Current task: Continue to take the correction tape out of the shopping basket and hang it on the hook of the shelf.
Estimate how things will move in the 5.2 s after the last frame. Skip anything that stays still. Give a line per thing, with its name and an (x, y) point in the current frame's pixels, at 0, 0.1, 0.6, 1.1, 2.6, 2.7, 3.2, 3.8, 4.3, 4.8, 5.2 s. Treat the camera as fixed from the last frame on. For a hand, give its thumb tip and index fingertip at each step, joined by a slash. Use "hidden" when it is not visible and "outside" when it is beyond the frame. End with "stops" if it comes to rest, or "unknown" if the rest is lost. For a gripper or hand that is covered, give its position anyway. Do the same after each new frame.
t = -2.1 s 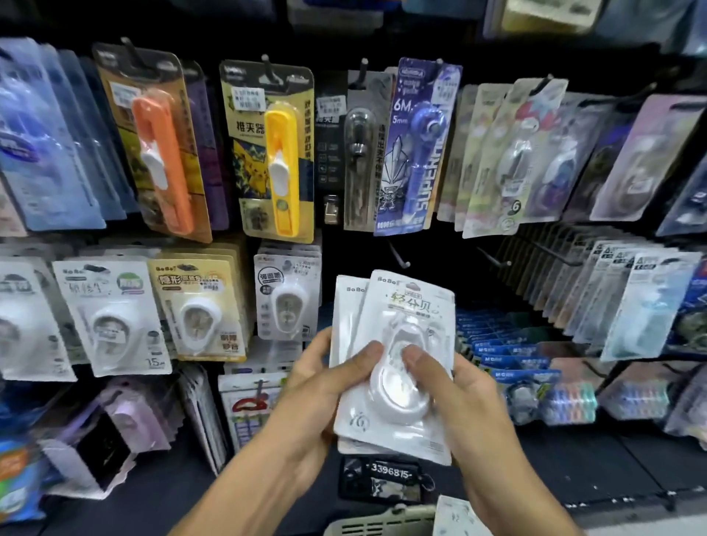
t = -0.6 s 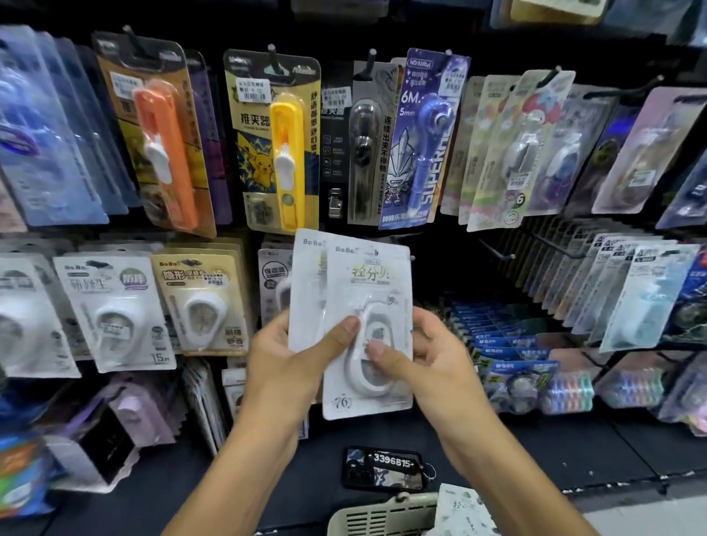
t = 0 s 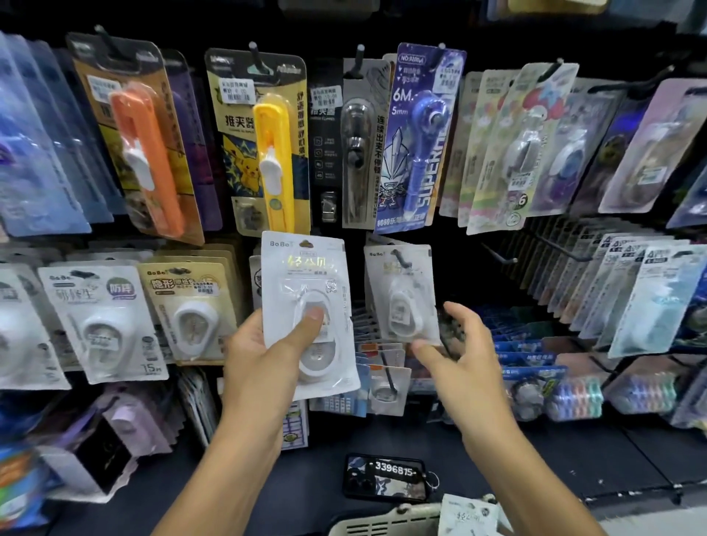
white correction tape pack: (402, 294) (387, 259) (387, 259) hidden hidden hidden hidden hidden hidden hidden hidden
white correction tape pack: (308, 315) (321, 314) (415, 327) (374, 268) stops
stack of white correction tape packs: hidden hidden hidden hidden (398, 518) (394, 499) outside outside outside outside outside
left hand: (318, 307)/(314, 298) (332, 308)/(330, 295) (342, 333)/(325, 280) (380, 505)/(379, 455) (401, 489)/(404, 497) (403, 481)/(410, 501) outside outside/(411, 531) outside/(359, 515) outside/(354, 512) outside
right hand: (407, 334)/(430, 301) (382, 353)/(407, 311) (420, 333)/(427, 308) outside (471, 527)/(461, 513) (451, 528)/(443, 514) (442, 524)/(445, 515) outside/(407, 515) outside outside outside

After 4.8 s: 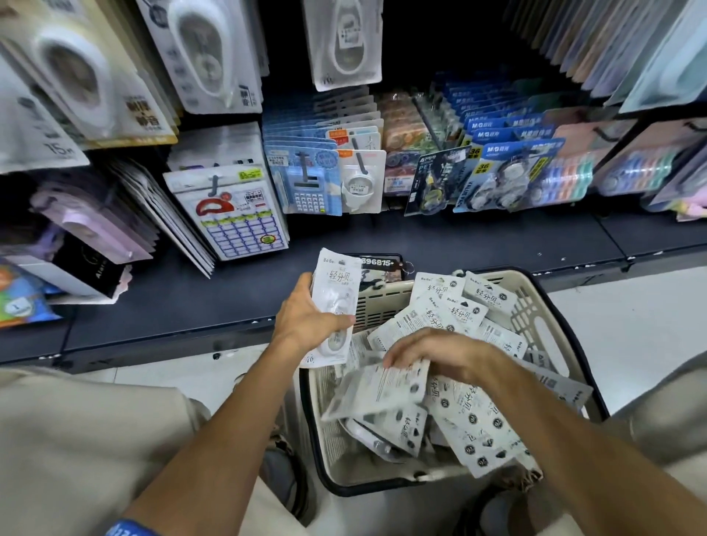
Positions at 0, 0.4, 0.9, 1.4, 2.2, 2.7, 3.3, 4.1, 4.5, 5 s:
stack of white correction tape packs: (331, 307) (362, 333) (358, 363) (360, 353) (362, 270) (56, 4) outside (231, 22) outside (260, 13)
white correction tape pack: hidden hidden hidden (394, 335) (423, 224) outside outside outside outside outside
white correction tape pack: hidden hidden hidden hidden (378, 265) outside outside outside outside outside
left hand: (355, 321)/(330, 286) (375, 328)/(376, 322) (366, 342)/(364, 345) (378, 312)/(388, 326) (369, 269)/(364, 252) outside outside (191, 2)/outside outside (245, 15)/outside
right hand: (397, 361)/(387, 363) (394, 306)/(388, 306) (402, 323)/(384, 342) (383, 312)/(402, 323) (428, 240)/(421, 240) (425, 47)/(422, 71) (393, 51)/(391, 79) outside outside/(416, 22) (298, 27)/outside

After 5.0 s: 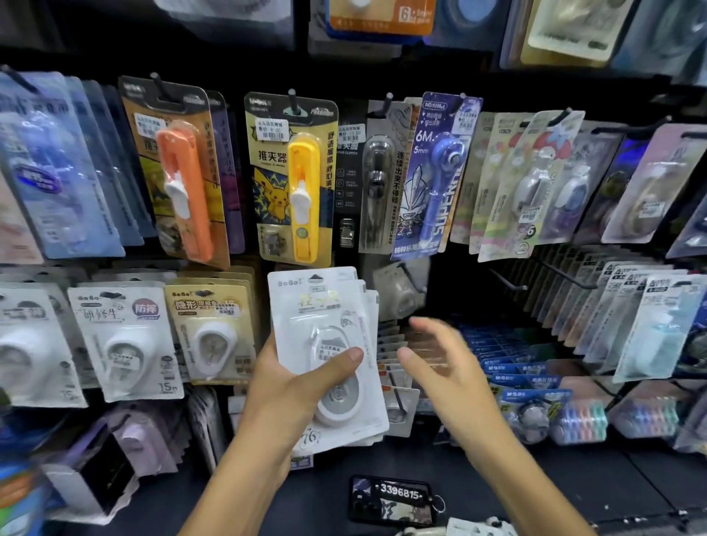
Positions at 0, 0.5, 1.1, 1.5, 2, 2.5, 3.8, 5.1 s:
stack of white correction tape packs: (367, 354) (359, 372) (337, 348) (326, 368) (319, 345) (361, 347) (397, 307) (396, 350)
white correction tape pack: (329, 362) (426, 329) (435, 359) (396, 276) (396, 276) hidden hidden hidden
white correction tape pack: hidden (353, 365) (324, 341) (362, 353) (438, 363) (408, 297) hidden hidden
left hand: (362, 362)/(339, 326) (371, 392)/(348, 332) (334, 358)/(313, 315) (376, 381)/(351, 329) (325, 344)/(313, 311) (359, 338)/(344, 307) (337, 344)/(341, 303) outside
right hand: (387, 358)/(395, 322) (433, 351)/(431, 343) (445, 381)/(440, 354) (365, 384)/(370, 361) (456, 365)/(466, 339) (393, 366)/(419, 331) (402, 276)/(398, 275) outside

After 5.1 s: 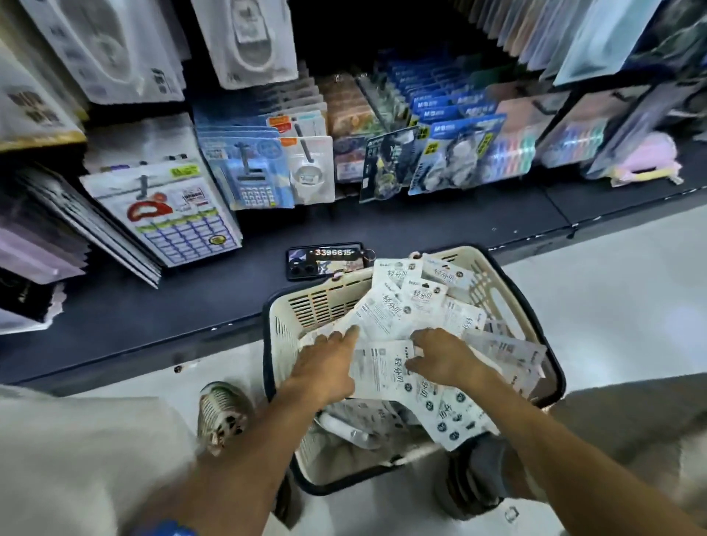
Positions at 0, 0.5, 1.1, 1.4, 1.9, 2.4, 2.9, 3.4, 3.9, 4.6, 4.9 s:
stack of white correction tape packs: (331, 337) (380, 294) (354, 303) (350, 331) (335, 322) (354, 325) (320, 306) (322, 320) (304, 278) (124, 33) outside
white correction tape pack: hidden hidden hidden hidden hidden hidden (371, 302) (354, 311) (365, 307) (379, 145) outside
left hand: (347, 381)/(356, 328) (386, 329)/(374, 308) (380, 304)/(371, 299) (370, 344)/(358, 311) (345, 333)/(336, 304) (378, 326)/(366, 316) (330, 328)/(312, 294) (336, 316)/(342, 300) (332, 277)/(320, 262) (185, 87)/(177, 27) (82, 13)/outside
right hand: (405, 367)/(414, 356) (413, 279)/(397, 289) (381, 339)/(366, 291) (433, 380)/(444, 353) (417, 310)/(419, 315) (381, 307)/(381, 326) (378, 299)/(373, 286) (342, 278)/(362, 245) (364, 304)/(353, 286) (406, 165)/(370, 137) (317, 13)/outside

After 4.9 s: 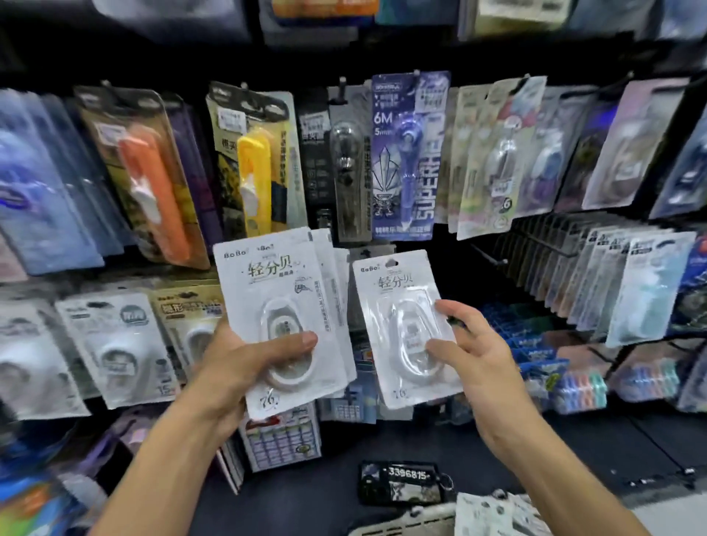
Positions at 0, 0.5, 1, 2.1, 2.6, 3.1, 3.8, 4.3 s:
stack of white correction tape packs: (283, 323) (291, 330) (284, 325) (282, 323) (298, 330) (316, 344) (279, 318) (295, 325)
white correction tape pack: (407, 329) (401, 331) (391, 336) (401, 337) (366, 291) (366, 291) (366, 291) hidden
white correction tape pack: hidden hidden hidden hidden (288, 330) (367, 324) (400, 332) (385, 330)
left hand: (316, 359)/(303, 305) (311, 366)/(303, 312) (304, 355)/(292, 308) (303, 348)/(292, 301) (323, 357)/(309, 308) (341, 366)/(329, 308) (298, 340)/(264, 283) (301, 332)/(281, 288)
right hand: (428, 338)/(431, 304) (415, 331)/(418, 311) (408, 331)/(414, 323) (420, 331)/(422, 319) (361, 333)/(380, 288) (366, 321)/(366, 302) (403, 316)/(420, 292) (392, 324)/(388, 299)

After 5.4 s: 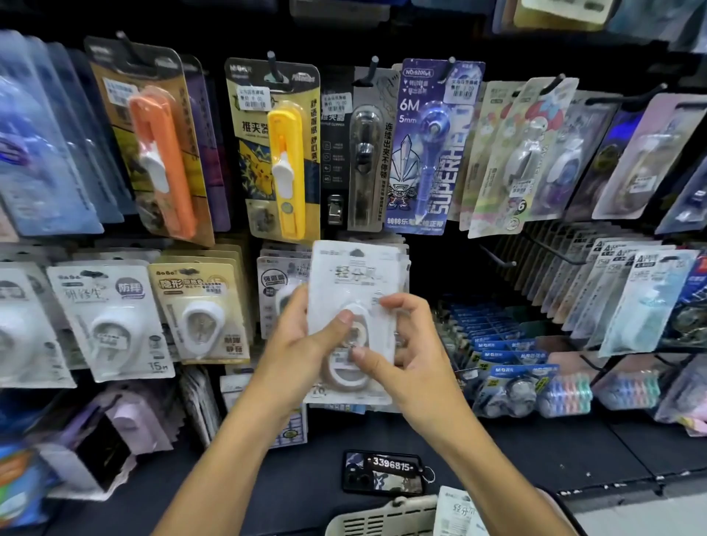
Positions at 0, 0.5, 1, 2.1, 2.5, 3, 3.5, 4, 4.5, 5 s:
stack of white correction tape packs: (352, 323) (391, 321) (363, 321) stops
left hand: (351, 309)/(348, 286) (335, 335)/(321, 278) (368, 417)/(371, 355) outside outside outside outside outside outside outside
right hand: (357, 344)/(378, 304) (388, 327)/(393, 294) (401, 388)/(401, 354) outside outside outside outside outside outside outside

